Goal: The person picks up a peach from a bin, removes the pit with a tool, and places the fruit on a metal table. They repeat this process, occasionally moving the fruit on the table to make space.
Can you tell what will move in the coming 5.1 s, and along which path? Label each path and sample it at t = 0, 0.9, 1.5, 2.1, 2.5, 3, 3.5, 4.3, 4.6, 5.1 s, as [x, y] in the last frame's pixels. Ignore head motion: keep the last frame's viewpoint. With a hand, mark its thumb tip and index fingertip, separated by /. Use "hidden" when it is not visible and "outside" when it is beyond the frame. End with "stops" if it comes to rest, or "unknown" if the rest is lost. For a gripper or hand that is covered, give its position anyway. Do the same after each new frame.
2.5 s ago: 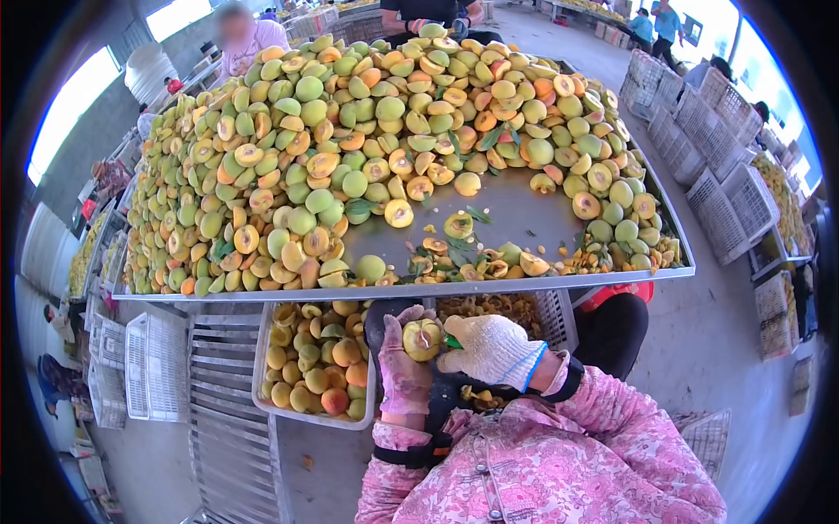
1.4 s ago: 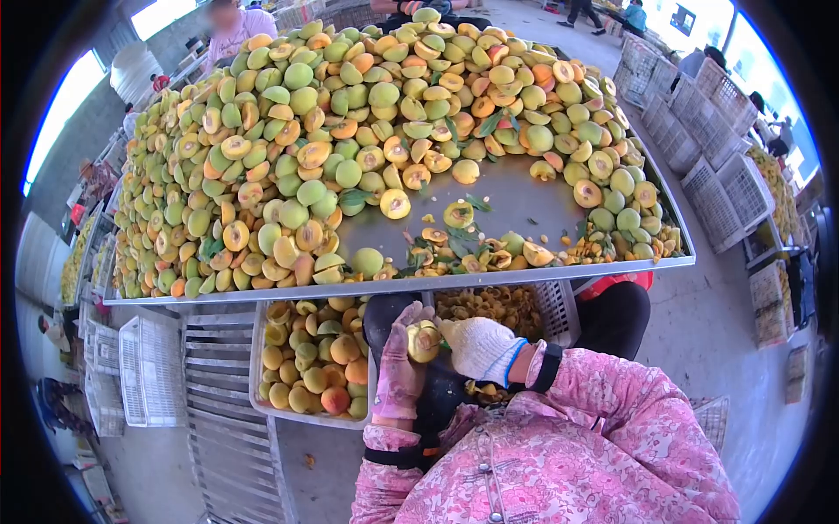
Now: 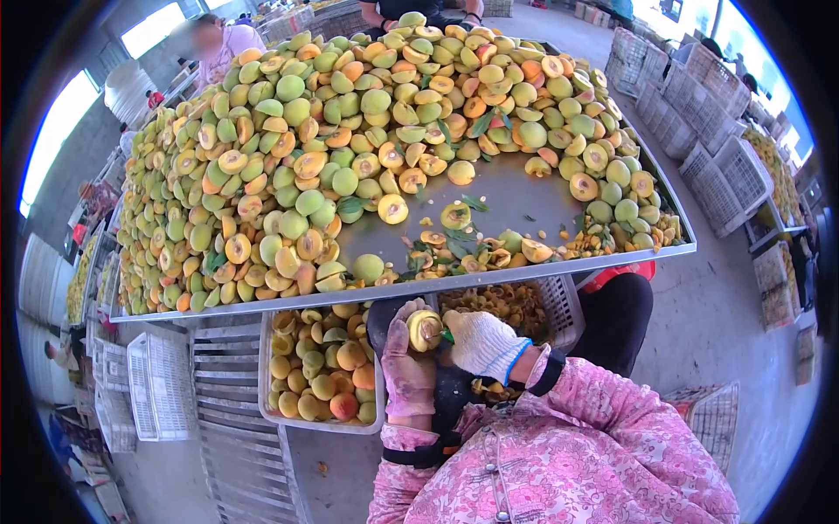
green-handled pitting tool: [444, 335] [444, 365] [444, 372] [422, 378] [441, 374] [484, 368] [480, 317] hidden hidden hidden
yellow-green peach half: [423, 330] [427, 347] [432, 347] [423, 355] [443, 348] [444, 319] [447, 331] [451, 349] [449, 348] [442, 355]
left hand: [395, 323]/[410, 309] [429, 334]/[435, 329] [445, 337]/[446, 332] [415, 339]/[429, 336] [453, 334]/[457, 331] [411, 297]/[437, 295] [413, 314]/[437, 306] [423, 327]/[439, 321] [426, 329]/[437, 322] [408, 337]/[423, 316]
right hand: [445, 354]/[457, 333] [441, 397]/[450, 387] [431, 414]/[439, 397] [410, 415]/[425, 401] [431, 417]/[440, 406] [493, 396]/[488, 382] [490, 324]/[489, 312] [479, 336]/[476, 324] [467, 341]/[467, 327] [465, 338]/[469, 326]

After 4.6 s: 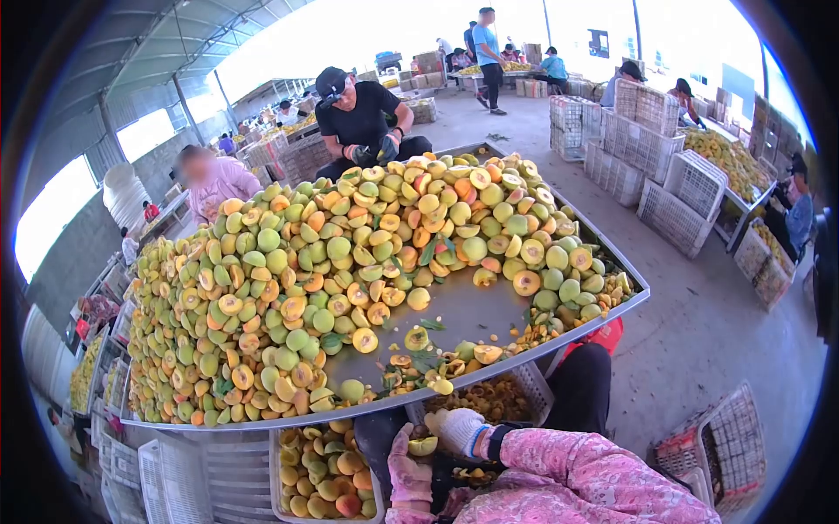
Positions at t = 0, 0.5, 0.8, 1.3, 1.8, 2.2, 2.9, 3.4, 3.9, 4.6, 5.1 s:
green-handled pitting tool: hidden hidden [471, 425] [485, 435] [457, 435] [350, 330] [357, 373] [391, 427] hidden hidden hidden
yellow-green peach half: [422, 445] [412, 451] [322, 476] hidden hidden hidden hidden hidden hidden hidden hidden
yellow peach half: [364, 341] [364, 341] [364, 341] [364, 341] [364, 341] [363, 340] [359, 383] [377, 428] [396, 417] [402, 423] hidden
left hand: [400, 433]/[410, 427] [381, 440]/[394, 423] [302, 463]/[301, 455] [297, 449]/[279, 439] [290, 446]/[281, 441] [274, 455]/[263, 452] [314, 431]/[323, 415] [338, 428]/[356, 412] [389, 421]/[377, 411] [401, 424]/[396, 420] [409, 424]/[407, 423]
right hand: [438, 438]/[436, 427] [437, 436]/[440, 426] [464, 444]/[470, 431] [475, 454]/[482, 442] [448, 452]/[452, 438] [353, 337]/[348, 322] [342, 393]/[344, 385] [396, 433]/[397, 417] [398, 458]/[392, 441] [418, 480]/[412, 467] [415, 489]/[408, 480]

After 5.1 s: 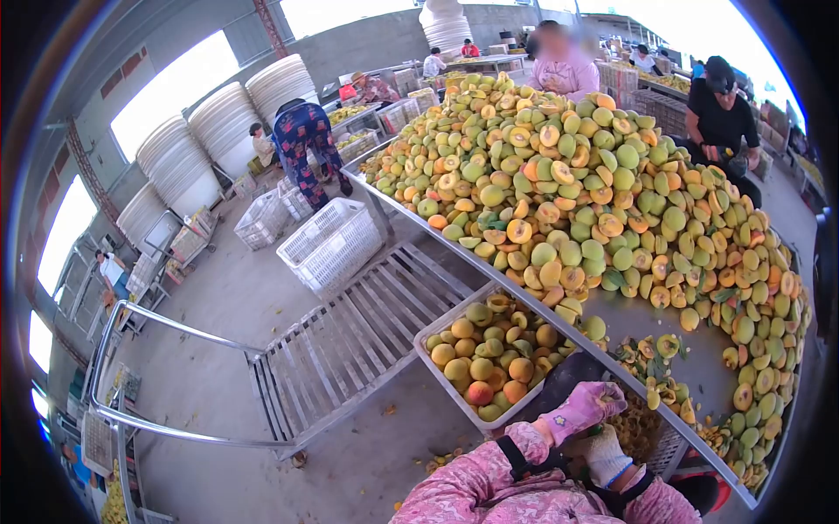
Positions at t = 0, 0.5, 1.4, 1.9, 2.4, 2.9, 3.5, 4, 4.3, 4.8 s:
green-handled pitting tool: hidden hidden hidden [615, 439] [615, 446] [645, 413] [641, 409] hidden hidden hidden
yellow peach half: hidden hidden hidden [614, 427] [614, 408] [616, 410] [591, 414] [594, 420] [602, 422] [584, 410]
left hand: [623, 402]/[621, 399] [623, 413]/[622, 410] [620, 425]/[621, 417] [642, 414]/[644, 418] [634, 379]/[641, 389] [634, 397]/[638, 382] [602, 386]/[622, 400] [608, 396]/[619, 399] [605, 399]/[615, 397] [585, 395]/[594, 388]
right hand: [565, 447]/[571, 436] [566, 447]/[566, 443] [565, 460]/[568, 449] [584, 455]/[597, 457] [596, 472]/[603, 465] [623, 413]/[625, 414] [638, 422]/[646, 408] [624, 432]/[634, 410] [624, 423]/[630, 411] [605, 416]/[615, 409]

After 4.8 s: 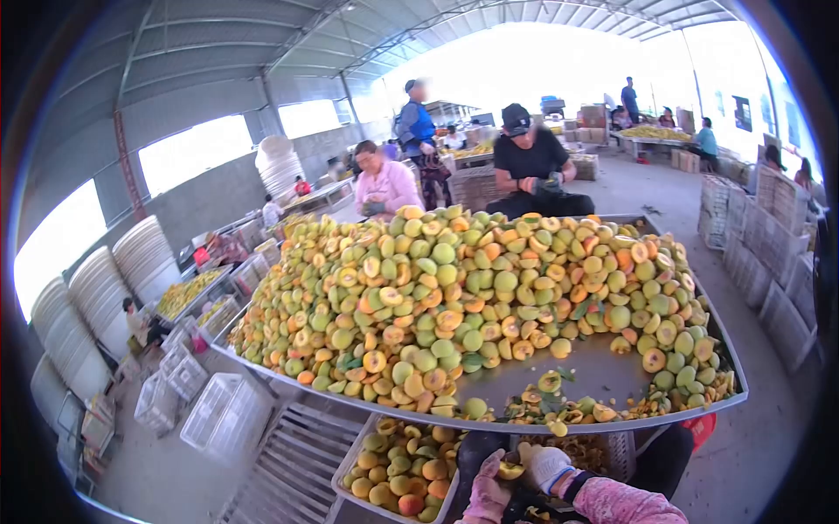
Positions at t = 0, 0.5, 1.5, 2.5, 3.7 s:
orange-yellow peach half: [561, 347] [561, 347] [561, 347] [559, 354] [517, 450]
left hand: [496, 460]/[502, 451] [503, 462]/[500, 450] [398, 441]/[397, 427] [459, 406]/[463, 399] [497, 433]/[515, 428]
right hand: [524, 465]/[529, 455] [523, 472]/[528, 464] [551, 501]/[557, 490] [555, 349]/[564, 347] [529, 471]/[543, 455]

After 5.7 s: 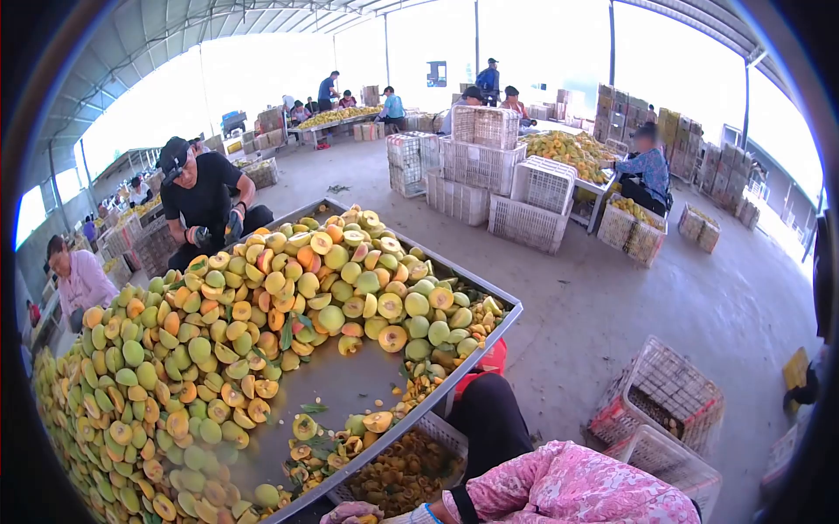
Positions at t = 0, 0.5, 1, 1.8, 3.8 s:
orange-yellow peach half: [366, 519] [348, 505] [358, 518] [376, 523] hidden
left hand: [354, 518]/[368, 509] [312, 507]/[333, 489] [330, 514]/[341, 504] [348, 516]/[348, 505] [303, 489]/[302, 482]
right hand: outside [407, 511]/[404, 502] [377, 497]/[370, 490] [394, 517]/[381, 500] [320, 506]/[305, 497]

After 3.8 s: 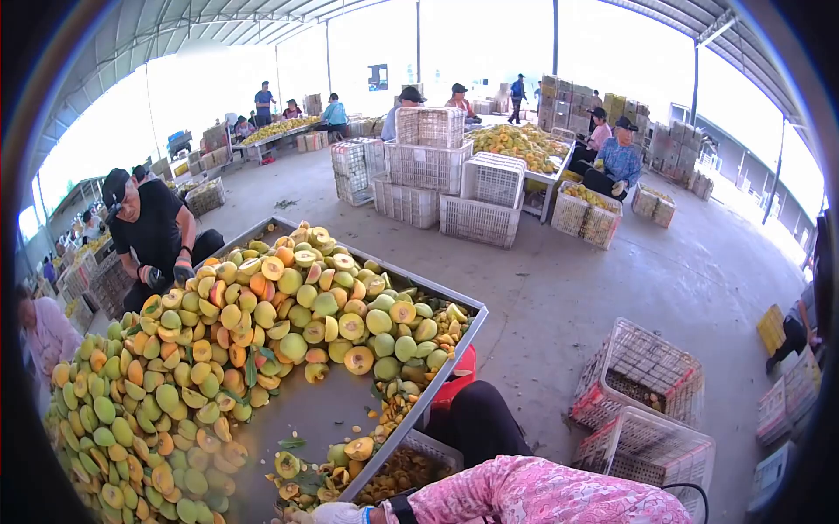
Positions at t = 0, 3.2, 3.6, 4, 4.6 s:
green-handled pitting tool: hidden hidden outside [390, 521] hidden
left hand: outside outside outside/[368, 519] outside outside
right hand: outside outside outside outside/[393, 521] outside/[377, 518]

